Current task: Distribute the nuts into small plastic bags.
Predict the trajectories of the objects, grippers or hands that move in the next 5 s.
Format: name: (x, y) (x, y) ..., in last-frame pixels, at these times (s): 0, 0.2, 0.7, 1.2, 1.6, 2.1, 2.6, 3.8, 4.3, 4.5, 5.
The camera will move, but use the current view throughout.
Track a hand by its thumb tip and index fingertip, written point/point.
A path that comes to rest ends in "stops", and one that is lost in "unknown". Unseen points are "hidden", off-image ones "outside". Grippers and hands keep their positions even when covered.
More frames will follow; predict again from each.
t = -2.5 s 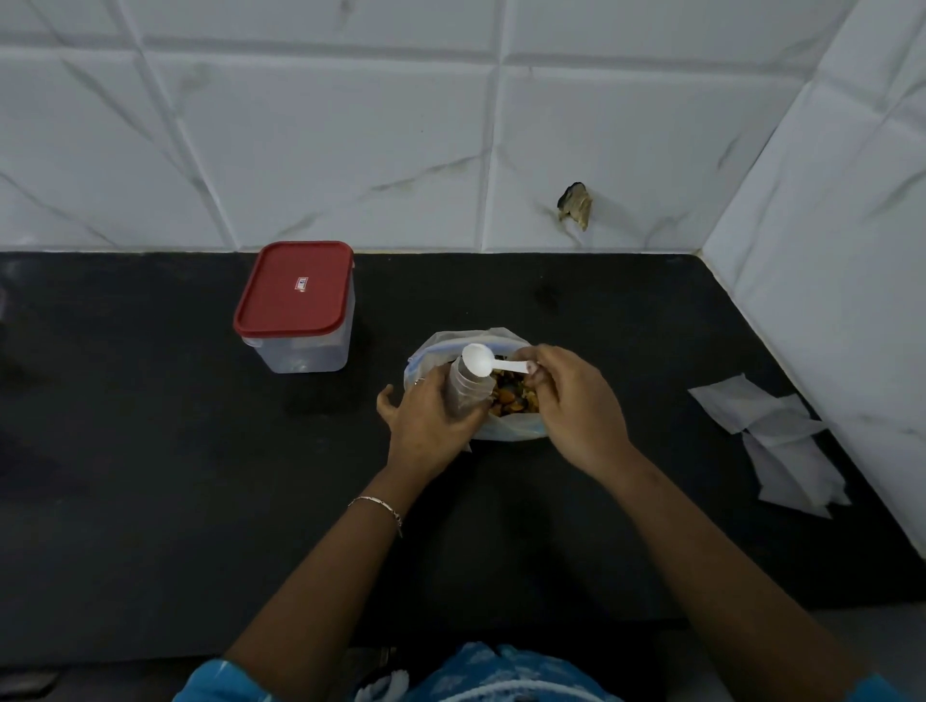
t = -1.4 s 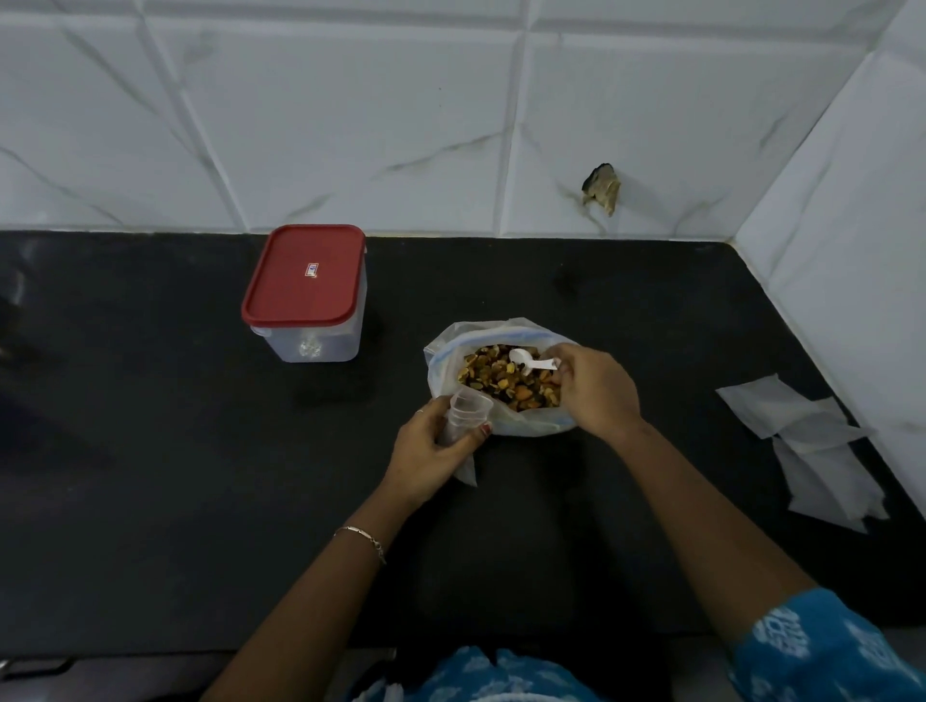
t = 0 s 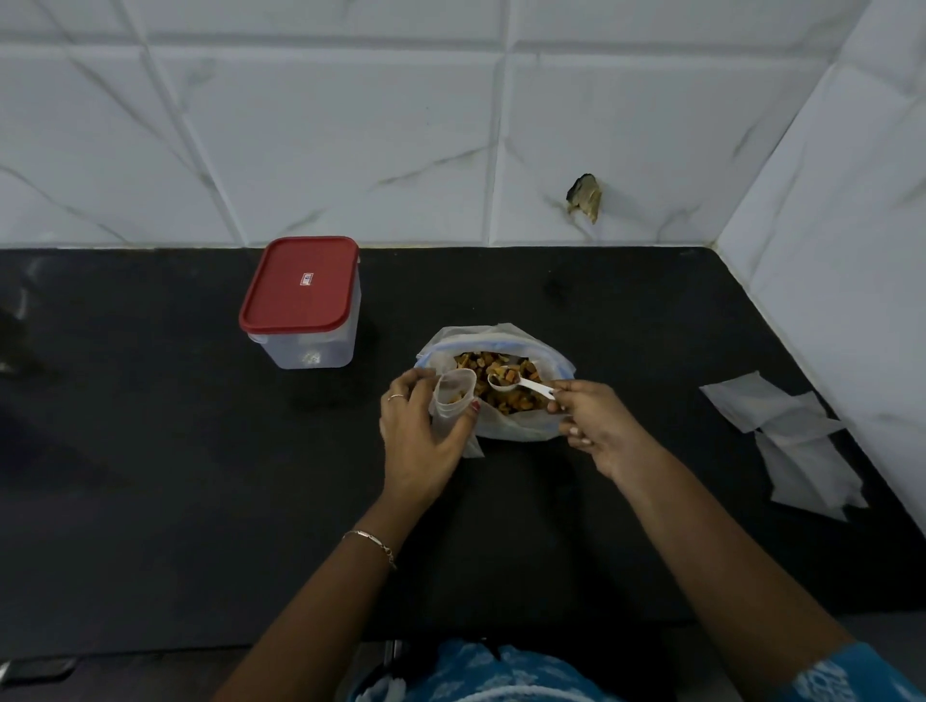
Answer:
white plastic measuring spoon: (518, 381) (527, 368) (513, 373) (489, 387) (481, 379) (530, 368) (496, 395) (554, 424) (548, 424) stops
small clear zip bag: (454, 402) (466, 396) (478, 399) (476, 402) (472, 403) (482, 406) (487, 413) (481, 433) (457, 436) (432, 421) (392, 327)
left hand: (478, 406)/(454, 376) (483, 396)/(469, 372) (497, 399)/(477, 375) (498, 392)/(476, 378) (493, 394)/(470, 375) (502, 399)/(479, 378) (511, 405)/(485, 380) (504, 435)/(466, 387) (482, 438)/(436, 389) (427, 420)/(390, 376) (348, 307)/(360, 305)
right hand: (557, 395)/(539, 388) (569, 384)/(550, 377) (558, 378)/(535, 373) (505, 380)/(490, 357) (525, 402)/(504, 379) (571, 383)/(552, 372) (550, 425)/(520, 397) (585, 433)/(589, 428) (482, 423)/(473, 419) (454, 394)/(443, 395) (427, 291)/(431, 278)

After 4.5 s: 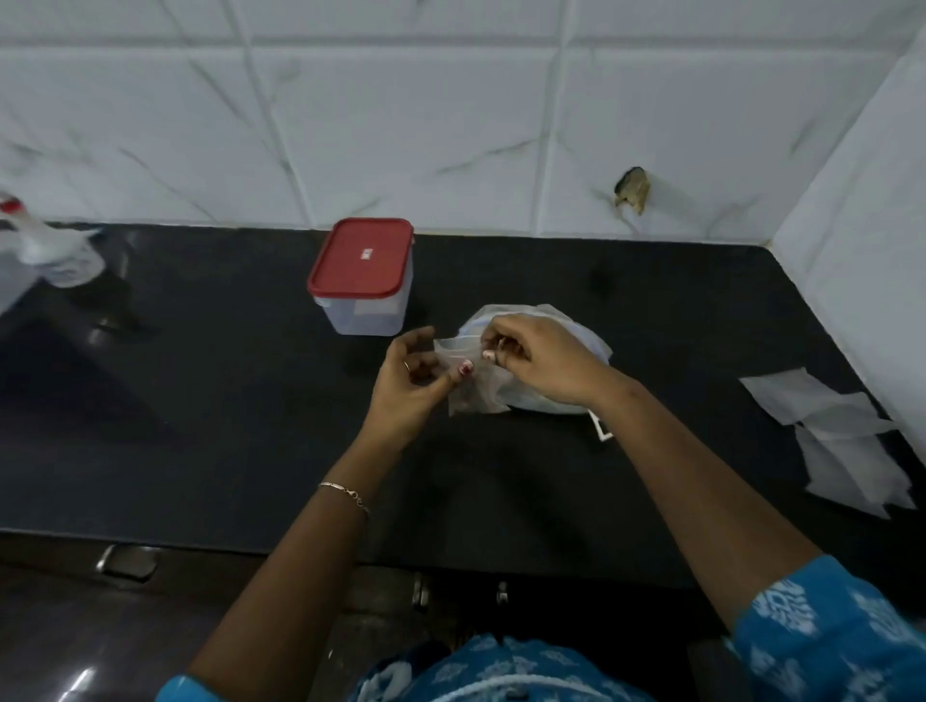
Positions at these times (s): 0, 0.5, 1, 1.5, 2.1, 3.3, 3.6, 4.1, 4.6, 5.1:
small clear zip bag: (470, 375) (442, 287) (456, 268) (468, 271) (470, 275) (369, 386) (356, 385) (346, 385) (336, 385) (336, 385)
left hand: (466, 371)/(435, 334) (405, 264)/(414, 265) (418, 236)/(426, 239) (438, 234)/(447, 238) (456, 247)/(465, 251) (331, 358)/(345, 360) (319, 357)/(331, 362) (375, 318)/(355, 294) (649, 352)/(655, 330) (767, 445)/(775, 424)
right hand: (492, 353)/(482, 352) (474, 253)/(478, 242) (490, 228)/(488, 234) (494, 240)/(491, 237) (478, 245)/(477, 245) (382, 354)/(375, 358) (369, 359)/(364, 358) (450, 309)/(444, 289) (737, 394)/(736, 370) (848, 484)/(878, 468)

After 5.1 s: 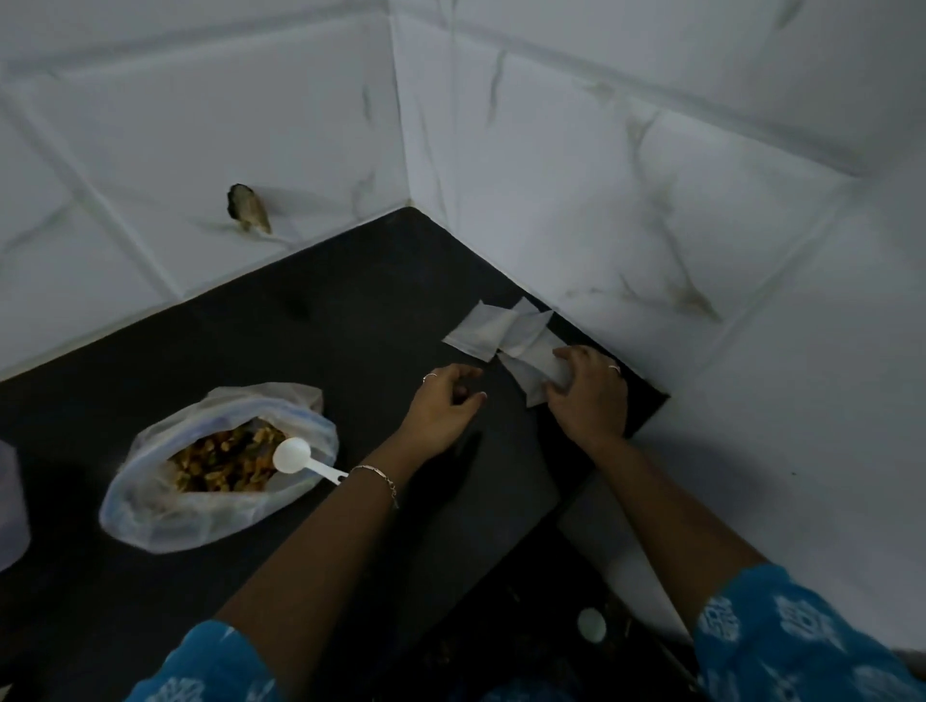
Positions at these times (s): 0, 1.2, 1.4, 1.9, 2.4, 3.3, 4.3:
small clear zip bag: (546, 359) (371, 348) (240, 382) outside outside outside (113, 550)
left hand: (482, 395)/(481, 371) (346, 348)/(353, 357) (226, 385)/(237, 393) outside outside (57, 597)/outside (188, 524)/(133, 498)
right hand: (547, 383)/(557, 357) (400, 311)/(403, 314) (298, 346)/(312, 325) outside outside (5, 565)/(14, 500) (335, 484)/(347, 468)

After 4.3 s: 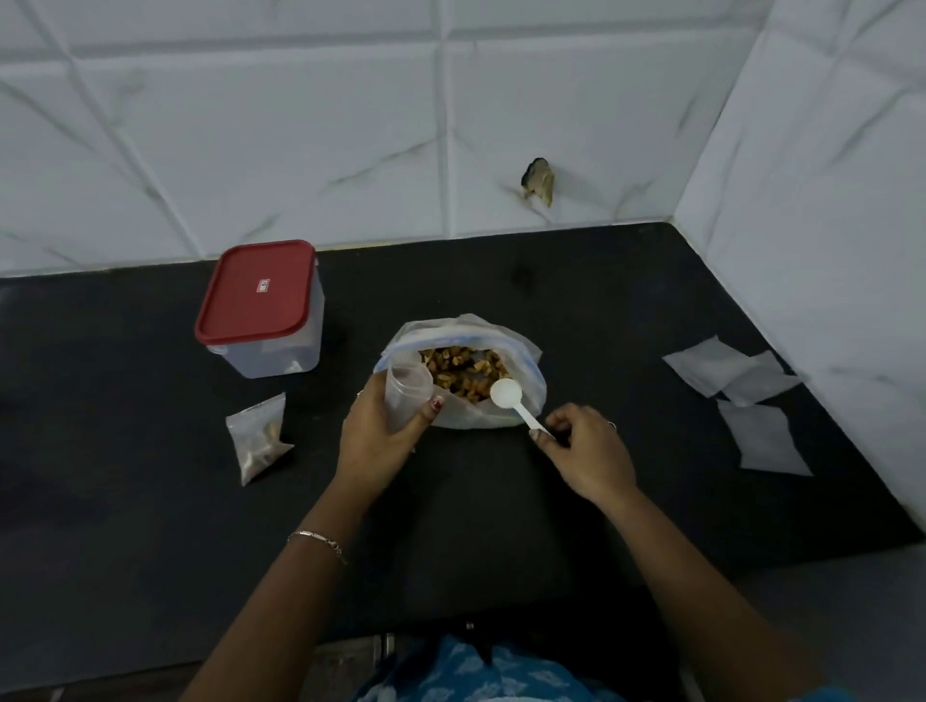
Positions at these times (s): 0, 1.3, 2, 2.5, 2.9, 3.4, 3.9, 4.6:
white plastic measuring spoon: (518, 407) (467, 342) (468, 376) (471, 383) (481, 384) (493, 368) (488, 361) (458, 350)
small clear zip bag: (408, 391) (403, 370) (407, 382) (411, 386) (411, 391) (420, 385) (442, 376) (436, 364)
left hand: (442, 401)/(408, 364) (418, 371)/(401, 351) (422, 375)/(409, 359) (432, 382)/(417, 355) (435, 406)/(405, 364) (435, 400)/(406, 361) (463, 392)/(440, 353) (457, 374)/(445, 364)
right hand: (531, 432)/(544, 425) (478, 334)/(462, 334) (486, 370)/(475, 373) (488, 387)/(475, 386) (500, 387)/(486, 385) (518, 371)/(504, 374) (513, 359)/(498, 365) (473, 330)/(463, 332)

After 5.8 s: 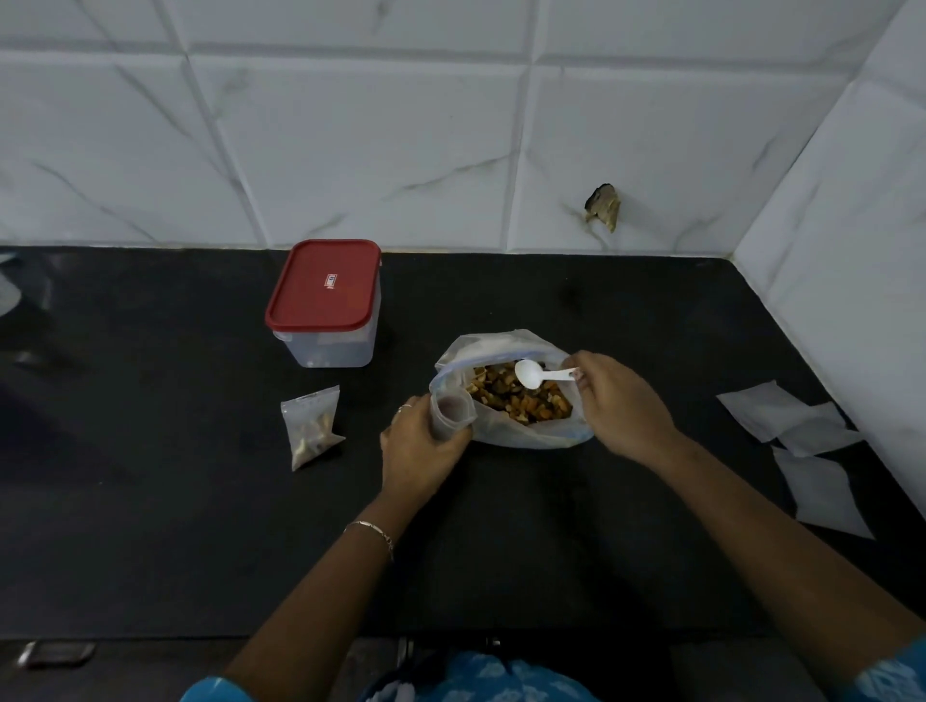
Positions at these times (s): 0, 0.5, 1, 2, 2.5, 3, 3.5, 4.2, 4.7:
white plastic measuring spoon: (544, 375) (535, 398) (523, 408) (532, 383) (501, 406) (483, 414) (545, 389) hidden hidden
small clear zip bag: (451, 411) (456, 424) (470, 429) (483, 415) (482, 422) (478, 429) (473, 425) (464, 439) (424, 400)
left hand: (473, 422)/(459, 400) (479, 432)/(463, 409) (482, 441)/(471, 431) (505, 423)/(478, 386) (505, 428)/(476, 396) (503, 441)/(459, 404) (495, 438)/(468, 415) (472, 458)/(454, 414) (404, 392)/(409, 376)
right hand: (574, 374)/(561, 365) (560, 392)/(544, 382) (555, 417)/(535, 404) (577, 394)/(555, 388) (522, 396)/(511, 390) (532, 441)/(507, 418) (583, 402)/(566, 395) (499, 425)/(489, 395) (453, 381)/(447, 376)

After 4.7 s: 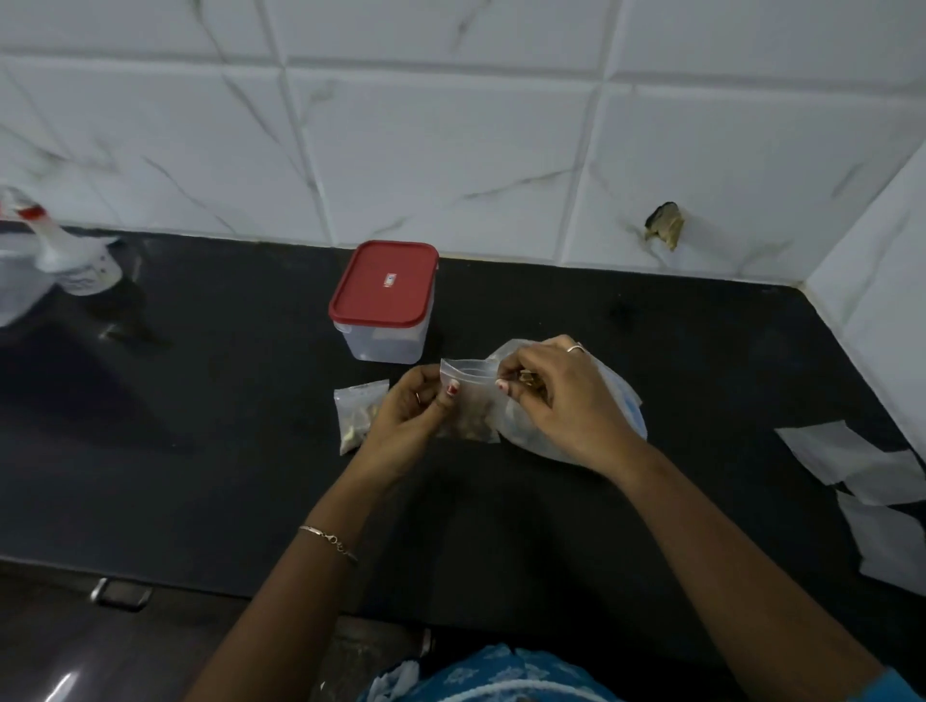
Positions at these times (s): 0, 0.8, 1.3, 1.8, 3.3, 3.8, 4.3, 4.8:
small clear zip bag: (472, 400) (476, 357) (497, 356) (509, 359) (378, 437) stops
left hand: (453, 390)/(459, 375) (439, 332)/(446, 330) (464, 325)/(475, 322) (489, 333)/(497, 326) (341, 418)/(353, 419) (412, 371)/(391, 336) (734, 470)/(742, 442) (803, 520)/(801, 496)
right hand: (502, 384)/(496, 378) (512, 327)/(512, 325) (529, 325)/(524, 323) (534, 324)/(529, 324) (397, 402)/(392, 406) (515, 368)/(503, 359) (830, 518)/(864, 507) (865, 558)/(905, 554)

